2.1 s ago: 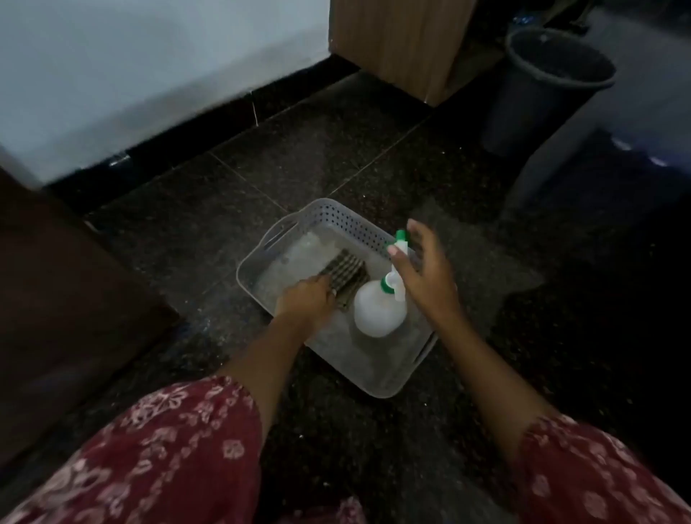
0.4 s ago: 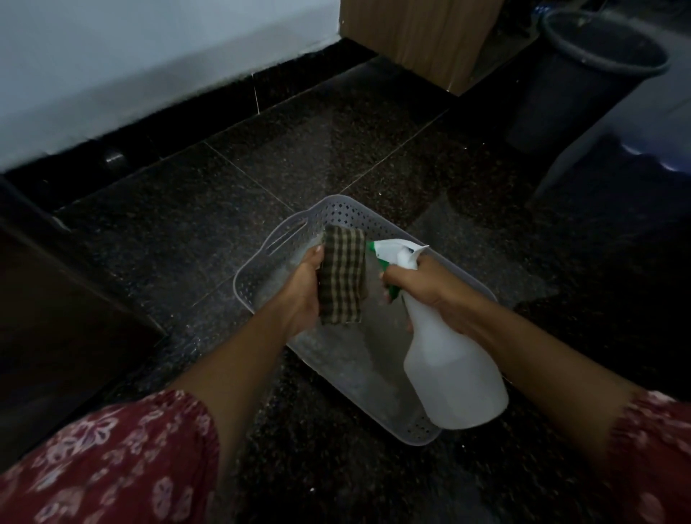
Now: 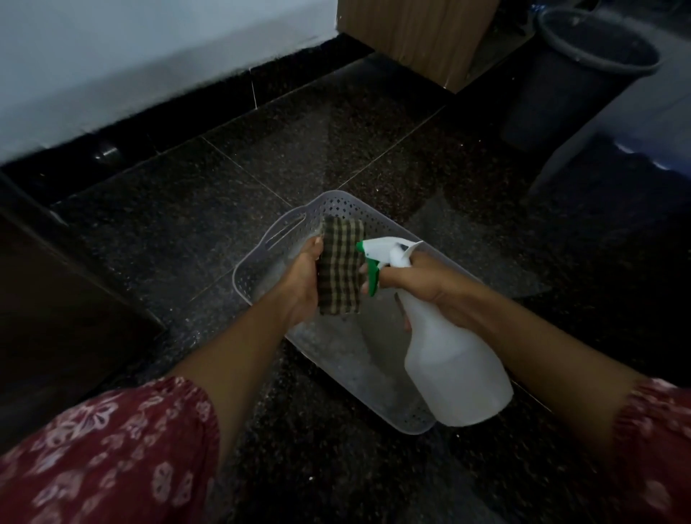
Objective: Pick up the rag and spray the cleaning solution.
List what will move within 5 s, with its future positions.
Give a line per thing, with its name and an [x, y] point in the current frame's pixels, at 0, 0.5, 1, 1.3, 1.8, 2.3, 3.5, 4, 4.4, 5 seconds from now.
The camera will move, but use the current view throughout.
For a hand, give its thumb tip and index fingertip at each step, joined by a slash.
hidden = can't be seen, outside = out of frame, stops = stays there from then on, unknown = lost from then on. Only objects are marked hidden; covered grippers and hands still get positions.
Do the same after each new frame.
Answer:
checkered cloth rag: [341, 265] [341, 260] [347, 241] [348, 234] [351, 233] [352, 237] [353, 236] [356, 241] [360, 243] [361, 244]
white spray bottle with green nozzle: [445, 348] [429, 350] [421, 356] [430, 364] [433, 358] [437, 351] [435, 370] [439, 365] [437, 355] [439, 354]
left hand: [321, 239]/[352, 249] [316, 235]/[346, 243] [323, 218]/[345, 218] [326, 214]/[345, 210] [330, 211]/[348, 206] [330, 212]/[348, 207] [331, 213]/[348, 209] [336, 217]/[352, 214] stops
right hand: [371, 279]/[363, 265] [373, 272]/[363, 261] [380, 261]/[376, 275] [372, 269]/[368, 274] [384, 256]/[377, 252] [378, 246]/[365, 253] [388, 260]/[380, 249] [386, 259]/[377, 271] [382, 250]/[376, 267] [391, 250]/[387, 272]

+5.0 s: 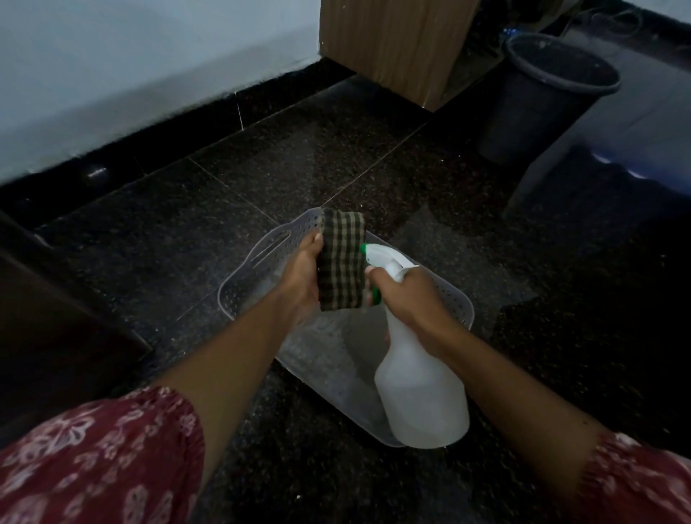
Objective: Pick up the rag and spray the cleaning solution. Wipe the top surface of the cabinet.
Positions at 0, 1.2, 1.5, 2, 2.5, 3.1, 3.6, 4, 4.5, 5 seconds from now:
checkered cloth rag: [343, 259] [339, 250] [339, 250] [344, 253] [348, 258] [338, 268] [333, 270] [327, 220] hidden hidden
white spray bottle with green nozzle: [417, 365] [425, 382] [429, 385] [428, 382] [415, 353] [393, 315] [394, 323] [391, 328] [391, 328] hidden
left hand: [321, 235]/[336, 229] [317, 228]/[335, 222] [319, 229]/[336, 222] [322, 232]/[338, 226] [325, 237]/[344, 228] [316, 247]/[336, 242] [315, 241]/[325, 240] [298, 185]/[314, 182] unknown
right hand: [370, 266]/[366, 286] [372, 287]/[369, 302] [370, 291]/[367, 300] [376, 289]/[369, 298] [378, 266]/[368, 279] [379, 271]/[387, 251] [392, 324]/[416, 263] [434, 221]/[443, 194] unknown

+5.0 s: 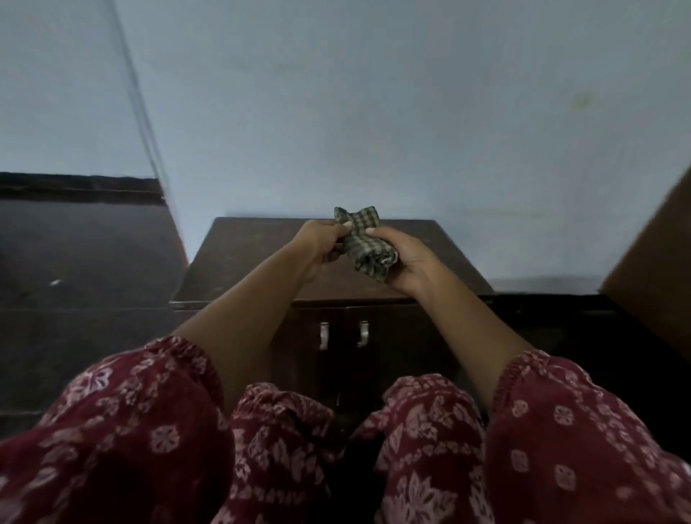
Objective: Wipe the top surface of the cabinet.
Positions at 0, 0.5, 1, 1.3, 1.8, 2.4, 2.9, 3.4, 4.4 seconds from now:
checkered cloth rag: [365, 244] [238, 257] [198, 279] [204, 251] [216, 218] [211, 242] [228, 285] [230, 243] [247, 258]
left hand: [347, 226]/[346, 231] [206, 275]/[183, 254] [210, 305]/[182, 252] [230, 291]/[193, 242] [229, 260]/[209, 244] [195, 252]/[193, 236] [219, 263]/[210, 246] [223, 259]/[214, 243] [231, 258]/[218, 250]
right hand: [360, 231]/[352, 232] [232, 253]/[229, 235] [210, 281]/[176, 281] [218, 255]/[189, 251] [227, 218]/[209, 215] [225, 249]/[204, 239] [251, 300]/[219, 290] [245, 245]/[220, 236] [255, 270]/[233, 255]

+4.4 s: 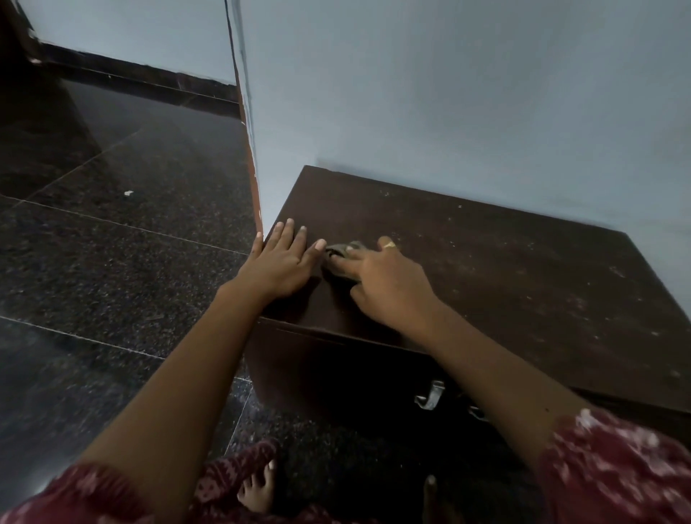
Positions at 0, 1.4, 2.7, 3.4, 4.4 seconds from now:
checkered cloth rag: [344, 258] [375, 188] [395, 259] [422, 206] [461, 296]
left hand: [319, 246]/[301, 225] [335, 254]/[328, 223] [364, 259]/[361, 227] [377, 259]/[374, 228] [428, 280]/[423, 247]
right hand: [353, 281]/[325, 247] [387, 202]/[378, 191] [419, 278]/[385, 249] [434, 221]/[420, 198] [486, 317]/[451, 276]

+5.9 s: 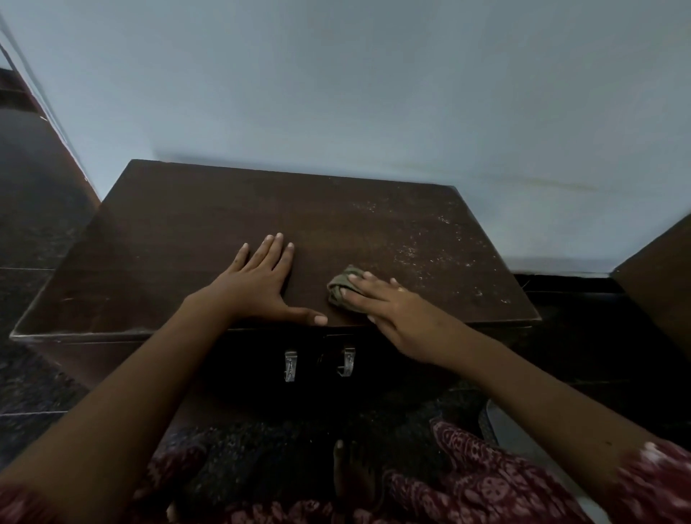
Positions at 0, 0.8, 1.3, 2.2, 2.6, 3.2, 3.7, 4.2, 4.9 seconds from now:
checkered cloth rag: [349, 290] [331, 191] [365, 198] [483, 264] [447, 262] [492, 257] [421, 209] [452, 230] [443, 179]
left hand: [325, 318]/[293, 239] [340, 302]/[299, 231] [344, 301]/[300, 232] [486, 269]/[478, 242] [451, 270]/[442, 241] [491, 264]/[491, 232] [410, 217]/[410, 193] [443, 237]/[445, 212] [437, 185]/[438, 168]
right hand: [370, 309]/[340, 283] [344, 203]/[330, 184] [373, 215]/[368, 192] [482, 278]/[476, 251] [448, 282]/[441, 250] [492, 276]/[486, 247] [415, 223]/[413, 203] [445, 251]/[445, 223] [443, 191]/[441, 174]

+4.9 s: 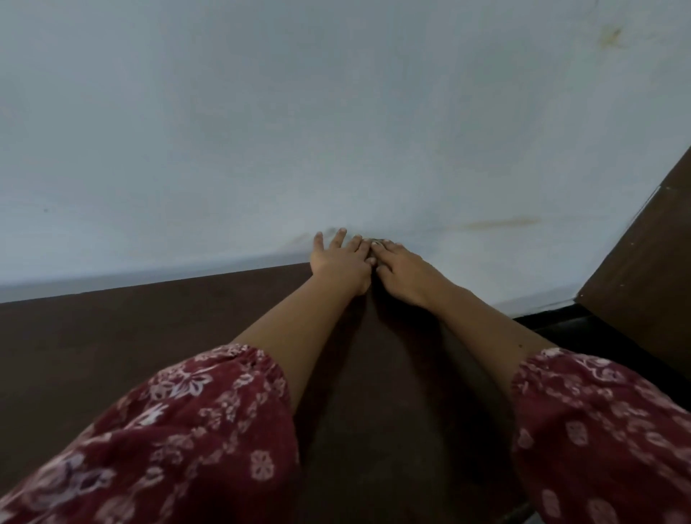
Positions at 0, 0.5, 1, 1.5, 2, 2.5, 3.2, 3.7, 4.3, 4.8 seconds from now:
checkered cloth rag: [374, 246] [282, 259] [366, 290] [364, 377] [463, 365] [297, 291] outside outside outside [205, 494]
left hand: [367, 257]/[365, 233] [267, 279]/[258, 249] [361, 313]/[359, 277] [365, 408]/[350, 342] [458, 373]/[441, 321] [293, 301]/[285, 267] outside outside outside outside/[178, 448]
right hand: [377, 262]/[370, 239] [278, 286]/[279, 248] [366, 327]/[365, 283] [373, 448]/[362, 372] [459, 399]/[445, 342] [299, 312]/[298, 277] outside outside unknown

